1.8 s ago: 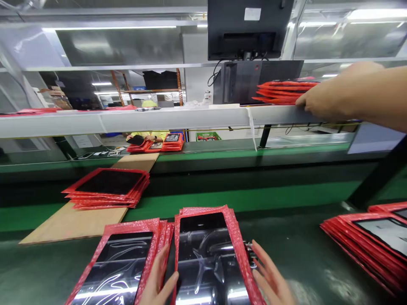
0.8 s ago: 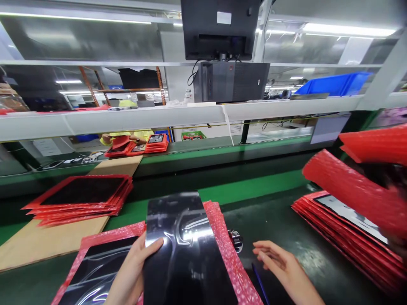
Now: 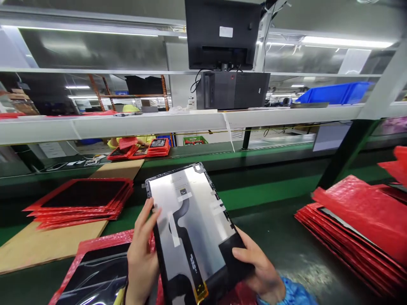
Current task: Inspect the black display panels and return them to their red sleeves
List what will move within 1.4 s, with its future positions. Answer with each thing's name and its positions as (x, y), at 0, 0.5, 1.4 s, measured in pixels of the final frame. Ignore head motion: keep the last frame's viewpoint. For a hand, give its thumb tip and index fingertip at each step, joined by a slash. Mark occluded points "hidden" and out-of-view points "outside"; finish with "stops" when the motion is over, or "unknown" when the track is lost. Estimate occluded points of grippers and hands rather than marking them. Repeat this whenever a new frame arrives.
black display panel: (196, 233) (184, 233) (189, 237)
left hand: (167, 229)/(158, 212) (166, 227)/(154, 211) (177, 237)/(165, 219)
right hand: (234, 252)/(218, 226) (223, 277)/(202, 229) (217, 234)/(213, 250)

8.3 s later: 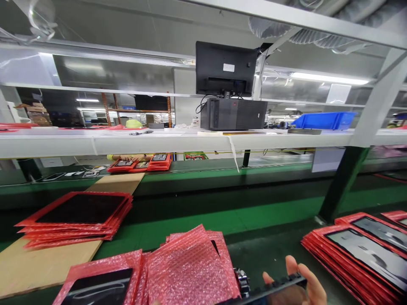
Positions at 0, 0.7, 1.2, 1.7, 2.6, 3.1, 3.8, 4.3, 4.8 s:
black display panel: hidden (227, 277) (220, 281) (207, 277) (212, 296) outside outside outside outside
red bubble-wrap sleeve: (189, 273) (189, 273) (189, 273) (189, 273) (189, 273) (189, 273) outside outside outside
black display panel: hidden hidden hidden hidden hidden hidden (217, 264) (217, 264) outside

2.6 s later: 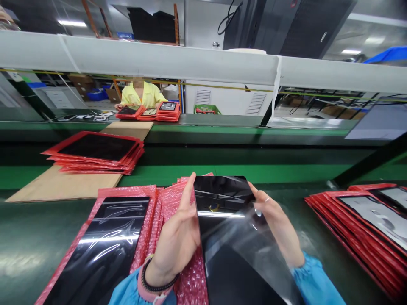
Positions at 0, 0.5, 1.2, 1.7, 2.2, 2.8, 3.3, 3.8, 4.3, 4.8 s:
black display panel: (238, 246) (223, 252) (199, 248) (149, 249) (107, 250) (106, 262) stops
red bubble-wrap sleeve: (178, 212) (178, 212) (210, 251) (156, 247) (118, 244) (115, 252) stops
black display panel: hidden hidden (225, 204) (225, 204) (212, 245) (220, 254) (249, 250) (262, 249) (269, 242) (229, 210)
clear protective film: hidden hidden hidden (207, 235) (207, 238) (211, 241) (236, 236) (244, 234) (241, 201) (168, 181)
left hand: (197, 203)/(193, 176) (160, 218)/(156, 203) (169, 211)/(162, 208) unknown
right hand: (253, 202)/(250, 191) (228, 193)/(222, 180) (254, 205)/(249, 199) (242, 209)/(239, 208) (230, 238)/(244, 243) (239, 243)/(228, 232) (268, 219)/(257, 209) (270, 208)/(258, 200) (285, 206)/(282, 202) (346, 263)/(269, 191)

